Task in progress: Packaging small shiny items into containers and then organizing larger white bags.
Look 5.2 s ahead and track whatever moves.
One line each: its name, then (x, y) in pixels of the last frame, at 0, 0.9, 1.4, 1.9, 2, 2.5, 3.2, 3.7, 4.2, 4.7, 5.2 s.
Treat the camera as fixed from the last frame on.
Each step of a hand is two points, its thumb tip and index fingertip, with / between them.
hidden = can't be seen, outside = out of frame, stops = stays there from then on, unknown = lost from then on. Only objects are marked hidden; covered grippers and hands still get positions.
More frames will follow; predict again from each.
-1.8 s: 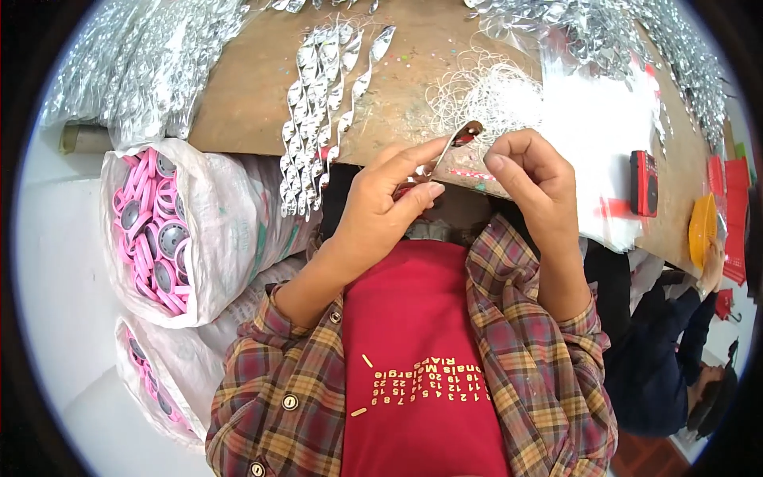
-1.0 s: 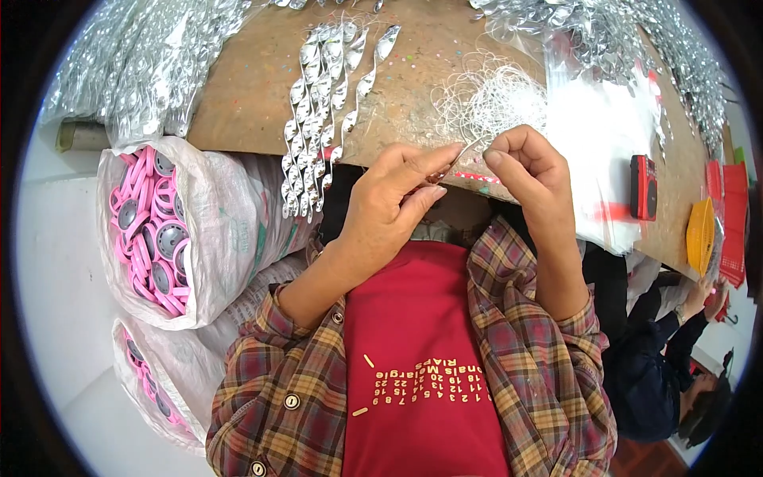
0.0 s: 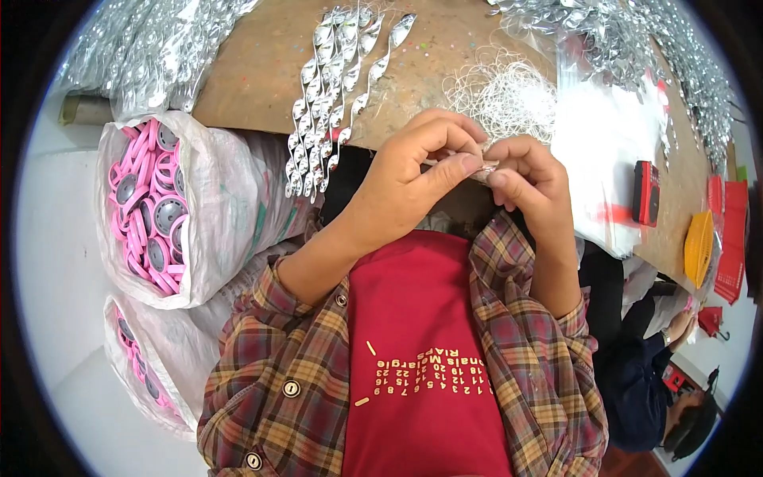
silver spiral strip: (479, 174) (421, 181) (440, 228) (346, 208) (344, 206) (347, 202) (350, 192) (352, 195) (345, 201) (352, 199) (338, 195)
thin white string: (488, 163) (487, 165) (472, 185) (475, 179) (474, 176) (468, 171) (467, 165) (463, 168) (476, 181) (482, 171) (471, 171)
left hand: (476, 164)/(475, 163) (425, 191)/(446, 165) (466, 214)/(481, 196) (459, 190)/(460, 190) (458, 189)/(459, 191) (460, 180)/(464, 181) (450, 171)/(453, 165) (459, 175)/(462, 170) (462, 179)/(464, 177) (464, 183)/(470, 173) (454, 176)/(465, 178)
right hand: (493, 174)/(492, 166) (543, 142)/(529, 143) (491, 161)/(480, 165) (496, 161)/(485, 157) (496, 159)/(485, 148) (480, 175)/(476, 161) (471, 176)/(471, 168) (474, 173)/(475, 164) (477, 182)/(477, 171) (500, 167)/(499, 162) (498, 145)/(491, 143)

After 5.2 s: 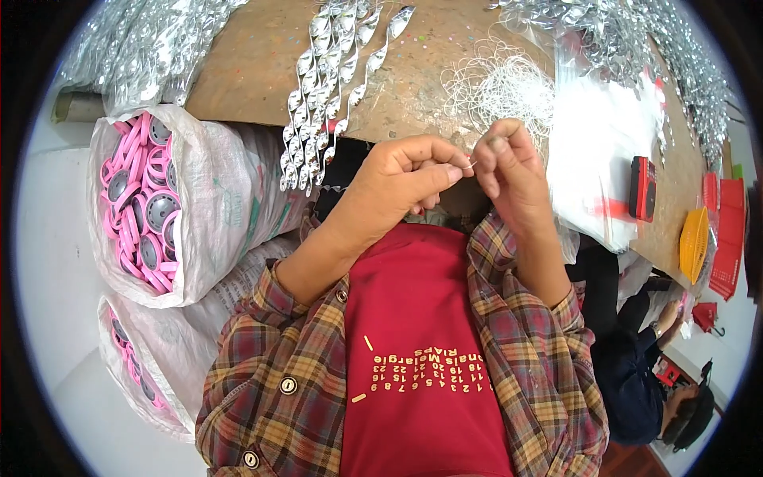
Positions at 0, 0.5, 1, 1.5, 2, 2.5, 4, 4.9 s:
silver spiral strip: (339, 188) (429, 158) (314, 91) (292, 107) (288, 85) stops
silver spiral strip: hidden hidden hidden hidden (669, 168) (448, 174) (451, 159) (443, 157)
left hand: (456, 170)/(466, 171) (443, 176)/(444, 155) (343, 43)/(330, 11) (363, 84)/(365, 51) (423, 95)/(444, 45) (452, 199)/(467, 151) (471, 172)/(466, 170) (462, 168)/(459, 172)
right hand: (499, 139)/(492, 137) (603, 109)/(595, 95) (603, 54)/(606, 47) (610, 43)/(614, 43) (683, 188)/(685, 180) (531, 146)/(528, 141) (487, 172)/(487, 164) (506, 173)/(505, 161)

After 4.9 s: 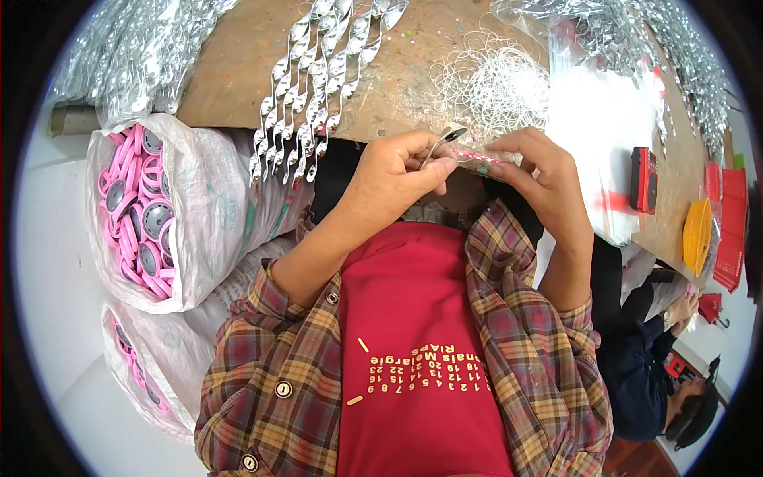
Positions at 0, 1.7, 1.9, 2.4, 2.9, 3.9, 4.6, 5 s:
silver spiral strip: (432, 153) hidden (442, 130) (428, 169) (461, 167) (453, 173) (417, 165) (403, 184)
thin white string: (473, 159) (475, 127) (471, 130) (462, 154) (467, 162) (471, 138) (481, 148) (474, 153)
right hand: (498, 168)/(497, 154) (488, 134)/(493, 127) (487, 137)/(490, 130) (480, 149)/(479, 138) (480, 161)/(478, 153) (483, 151)/(471, 142) (549, 118)/(538, 118) (536, 116)/(525, 116)

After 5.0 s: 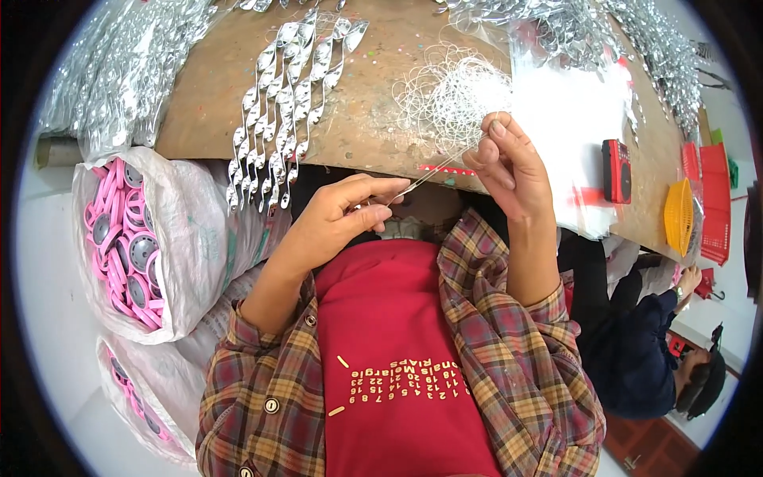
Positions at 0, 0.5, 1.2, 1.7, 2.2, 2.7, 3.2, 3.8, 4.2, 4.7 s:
silver spiral strip: (372, 204) (391, 224) (308, 209) (308, 205) (309, 204) (310, 205) (305, 204) (306, 203) (295, 211) (299, 210)
thin white string: (439, 167) (427, 192) (431, 173) (426, 169) (423, 165) (420, 159) (411, 159) (407, 167) (413, 172) (421, 177)
left hand: (386, 214)/(402, 183) (403, 234)/(419, 209) (410, 184)/(409, 186) (411, 175)/(415, 173) (406, 172)/(415, 166) (406, 176)/(414, 172) (398, 168)/(408, 165) (405, 177)/(407, 174) (399, 168)/(412, 174) (400, 176)/(409, 176)
right hand: (497, 124)/(486, 125) (468, 142)/(457, 148) (460, 162)/(458, 140) (439, 165)/(437, 156) (435, 170)/(435, 162) (431, 159)/(428, 152) (428, 162)/(425, 158) (421, 169)/(420, 158) (427, 176)/(424, 165) (434, 181)/(429, 169)

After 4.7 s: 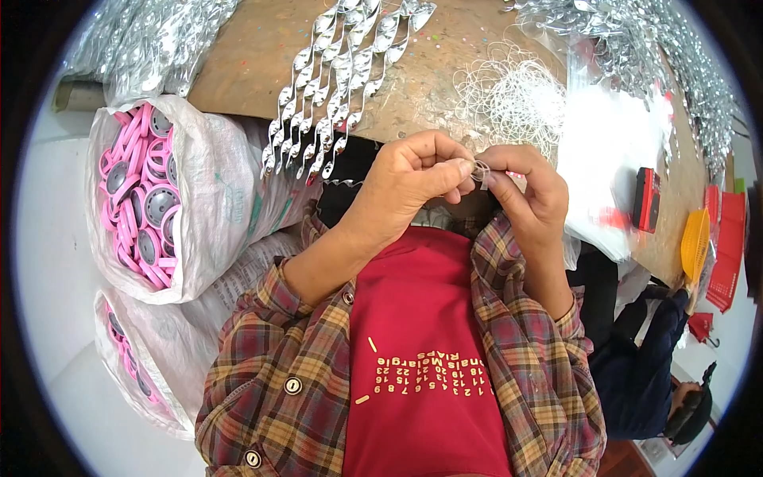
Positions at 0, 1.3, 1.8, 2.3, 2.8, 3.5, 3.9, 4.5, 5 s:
silver spiral strip: (351, 182) (480, 209) (336, 168) (305, 69) (300, 93) (294, 79) stops
silver spiral strip: hidden hidden hidden hidden hidden hidden hidden (395, 170) (446, 115)
left hand: (463, 166)/(469, 167) (482, 218)/(493, 191) (394, 155)/(400, 143) (303, 33)/(295, 20) (364, 46)/(364, 37) (442, 97)/(438, 84) (498, 124)/(501, 105) (538, 188)/(529, 182) (439, 147)/(451, 118)
right hand: (491, 176)/(489, 164) (661, 144)/(656, 134) (637, 115)/(636, 121) (548, 142)/(543, 123) (634, 78)/(653, 73) (498, 64)/(514, 47) (603, 144)/(607, 132) (572, 167)/(567, 157) (580, 162)/(580, 152)

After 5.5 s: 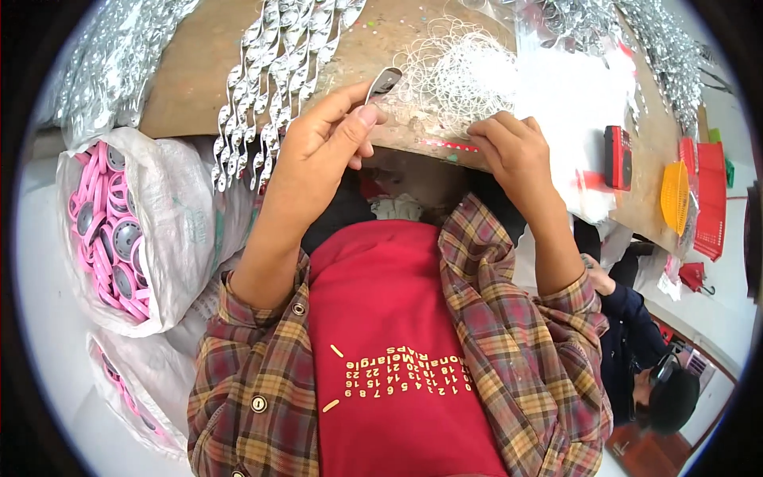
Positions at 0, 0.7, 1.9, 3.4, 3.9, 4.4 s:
silver spiral strip: (372, 95) (434, 130) (430, 103) (418, 148) (423, 132) (357, 161)
thin white string: hidden (459, 146) (464, 100) (444, 122) (463, 109) (438, 129)
left hand: (368, 111)/(381, 92) (450, 148)/(447, 143) (424, 113)/(442, 93) (421, 122)/(432, 116) (453, 127)/(457, 101) (395, 162)/(414, 132)
right hand: (482, 139)/(480, 134) (478, 152)/(479, 148) (480, 112)/(478, 114) (454, 123)/(456, 114) (488, 92)/(469, 92) (506, 92)/(492, 96)

